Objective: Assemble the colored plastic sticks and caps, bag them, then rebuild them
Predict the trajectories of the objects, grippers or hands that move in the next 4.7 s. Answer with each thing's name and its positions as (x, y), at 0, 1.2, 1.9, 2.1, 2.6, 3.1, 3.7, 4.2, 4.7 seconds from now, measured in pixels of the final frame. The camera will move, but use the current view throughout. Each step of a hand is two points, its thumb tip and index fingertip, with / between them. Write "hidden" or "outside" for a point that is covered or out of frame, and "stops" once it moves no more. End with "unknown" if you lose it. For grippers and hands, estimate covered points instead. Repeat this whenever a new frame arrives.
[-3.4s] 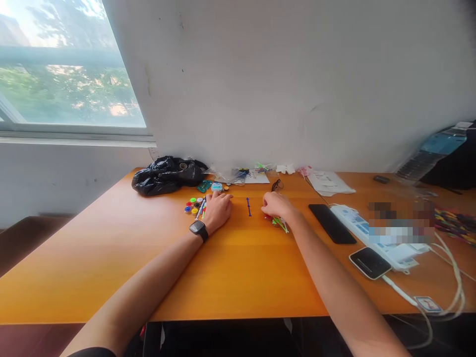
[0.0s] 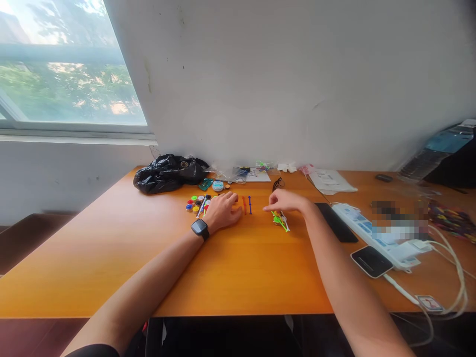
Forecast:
green plastic stick: (279, 220) (259, 199) (256, 195) (256, 196) (246, 201) (244, 205) stops
yellow plastic stick: (277, 211) (277, 211) (277, 211) (277, 211) hidden hidden (271, 210) (246, 196) (239, 193)
green round cap: (277, 219) (259, 202) (252, 198) (250, 197) (244, 195) (233, 211) (229, 209) stops
yellow round cap: hidden (273, 212) hidden hidden hidden hidden hidden (245, 196) (236, 198)
left hand: (239, 207)/(236, 205) (235, 210)/(234, 211) (230, 208)/(228, 210) (232, 203)/(231, 203) (243, 206)/(244, 205) (234, 214)/(232, 214) (231, 209)/(233, 208) (244, 205)/(244, 198) (240, 201)/(243, 197)
right hand: (261, 212)/(273, 211) (260, 205)/(259, 200) (257, 200)/(258, 201) (254, 201)/(257, 200) (238, 200)/(243, 203) (252, 198)/(252, 199) (272, 214)/(278, 216) (245, 199)/(250, 201) (240, 195)/(240, 194)

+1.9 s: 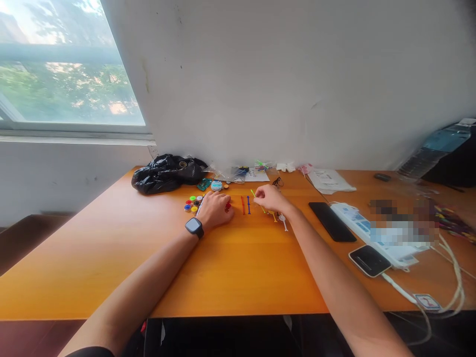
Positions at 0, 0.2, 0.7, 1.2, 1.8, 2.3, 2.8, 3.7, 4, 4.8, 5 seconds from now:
green plastic stick: (254, 195) (255, 196) (244, 201) (242, 205) stops
yellow plastic stick: (272, 214) (272, 214) hidden hidden (269, 210) (243, 196) (237, 193) (242, 201) (244, 207) stops
green round cap: (250, 198) (248, 197) (242, 195) (231, 211) (214, 198) stops
left hand: (229, 208)/(227, 210) (230, 203)/(230, 203) (241, 206)/(242, 205) (233, 214)/(231, 214) (230, 209)/(232, 208) (242, 205)/(242, 198) (238, 201)/(242, 197) (240, 207)/(245, 205) (241, 211)/(242, 210) (235, 206)/(234, 208) (235, 206)/(234, 209)
right hand: (255, 200)/(257, 201) (252, 201)/(256, 200) (236, 200)/(241, 203) (250, 198)/(251, 199) (270, 214)/(276, 215) (244, 199)/(249, 201) (238, 195)/(238, 194) (241, 206)/(244, 199) (240, 208)/(244, 203) (256, 194)/(259, 195) (271, 207)/(276, 208)

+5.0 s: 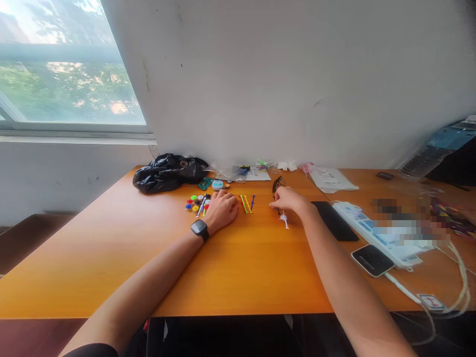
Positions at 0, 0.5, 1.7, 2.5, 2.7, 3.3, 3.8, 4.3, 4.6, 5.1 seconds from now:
black plastic stick: hidden (269, 198) (243, 199) (249, 202) (249, 202) hidden hidden hidden hidden hidden
white plastic stick: (285, 219) (285, 219) (285, 219) (285, 219) (279, 218) (249, 195) (244, 202) (245, 203) (245, 205) (240, 208)
white round cap: (283, 216) (283, 216) (283, 216) (283, 216) (275, 212) (248, 199) (242, 201) (237, 209) (237, 208) (233, 206)
left hand: (236, 205)/(235, 208) (236, 205)/(237, 197) (242, 209)/(242, 207) (234, 204)/(239, 199) (235, 203)/(238, 199) (245, 204)/(250, 196) (242, 206)/(246, 204) (236, 212)/(237, 211) (237, 210)/(238, 208) (237, 206)/(242, 198)
right hand: (273, 206)/(278, 207) (271, 206)/(272, 204) (240, 204)/(243, 204) (271, 208)/(278, 199) (275, 217)/(274, 204) (246, 197)/(248, 196) (241, 202)/(245, 199) (245, 201)/(244, 198) (248, 199)/(251, 199) (238, 203)/(237, 201)

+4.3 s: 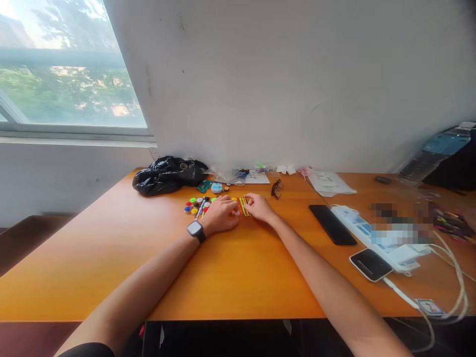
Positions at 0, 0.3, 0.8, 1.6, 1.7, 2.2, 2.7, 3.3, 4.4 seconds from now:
clear plastic bag: (263, 167) (263, 167) (263, 167) (263, 167) (263, 167) (258, 166) (256, 165) (257, 204) (268, 212)
left hand: (235, 215)/(236, 214) (236, 213)/(237, 211) (236, 209)/(241, 201) (245, 213)/(246, 209) (245, 213)/(245, 210) (245, 213)/(242, 212) (244, 212)/(244, 206) (243, 215)/(244, 211) (242, 209)/(246, 203)
right hand: (244, 204)/(243, 201) (247, 201)/(250, 202) (237, 205)/(236, 204) (257, 180)/(255, 178) (259, 176)/(257, 174) (258, 176)/(259, 175) (258, 172)/(255, 170) (263, 208)/(262, 203) (265, 203)/(264, 212)

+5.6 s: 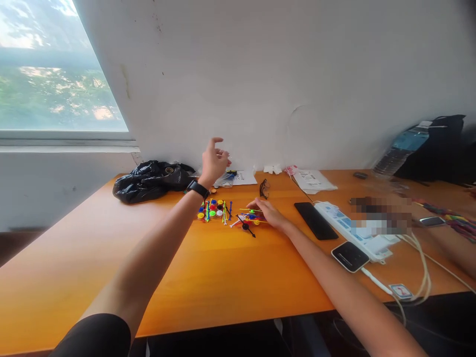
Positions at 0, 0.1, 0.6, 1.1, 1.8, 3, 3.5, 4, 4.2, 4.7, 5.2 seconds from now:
clear plastic bag: (234, 157) (233, 155) (216, 171) stops
red plastic stick: (245, 219) (245, 219) (255, 217) (263, 216) hidden hidden (243, 215) (240, 217) (240, 212) (239, 216) (240, 218)
white plastic stick with cap: (237, 223) (237, 223) (237, 223) (256, 220) (255, 214) stops
black plastic stick with cap: (247, 228) (247, 228) hidden hidden (266, 224) hidden (267, 222) stops
yellow plastic stick with cap: (256, 222) (256, 222) (268, 228) (282, 234) (283, 236) hidden (277, 229) stops
left hand: (226, 153)/(226, 144) (217, 154)/(218, 148) (215, 177)/(209, 170) (238, 223)/(241, 216) (235, 223)/(238, 217) (244, 230)/(251, 218) (247, 232)/(249, 224) (239, 222)/(242, 220) (239, 222)/(242, 219) (236, 225)/(242, 223) (237, 226)/(244, 221)
right hand: (255, 197)/(249, 209) (251, 202)/(247, 209) (241, 225)/(236, 215) (262, 218)/(259, 216) (259, 204)/(256, 207) (254, 199)/(254, 203) (245, 201)/(237, 212) (238, 216)/(238, 219) (236, 218)/(237, 218) (236, 219)/(241, 220) (237, 218)/(240, 222)

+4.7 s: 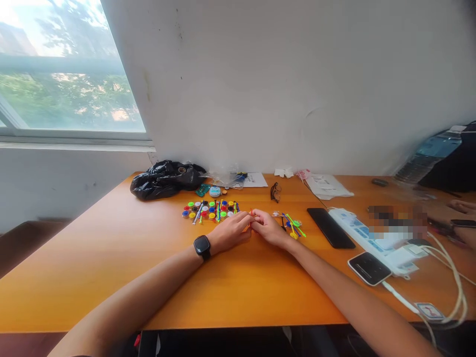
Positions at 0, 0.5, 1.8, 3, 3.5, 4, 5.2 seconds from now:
red plastic stick: (251, 218) (251, 221) (258, 211) (255, 206) (259, 210) stops
red round cap: hidden hidden (251, 218) (245, 205) stops
white plastic stick with cap: (277, 214) (277, 214) (277, 214) (277, 214) (277, 214) (267, 212) (271, 201)
right hand: (248, 221)/(252, 222) (248, 220)/(252, 224) (255, 220)/(256, 222) (253, 218)/(251, 213) (274, 213)/(279, 216) (278, 215)/(274, 211) (280, 202)/(270, 201)

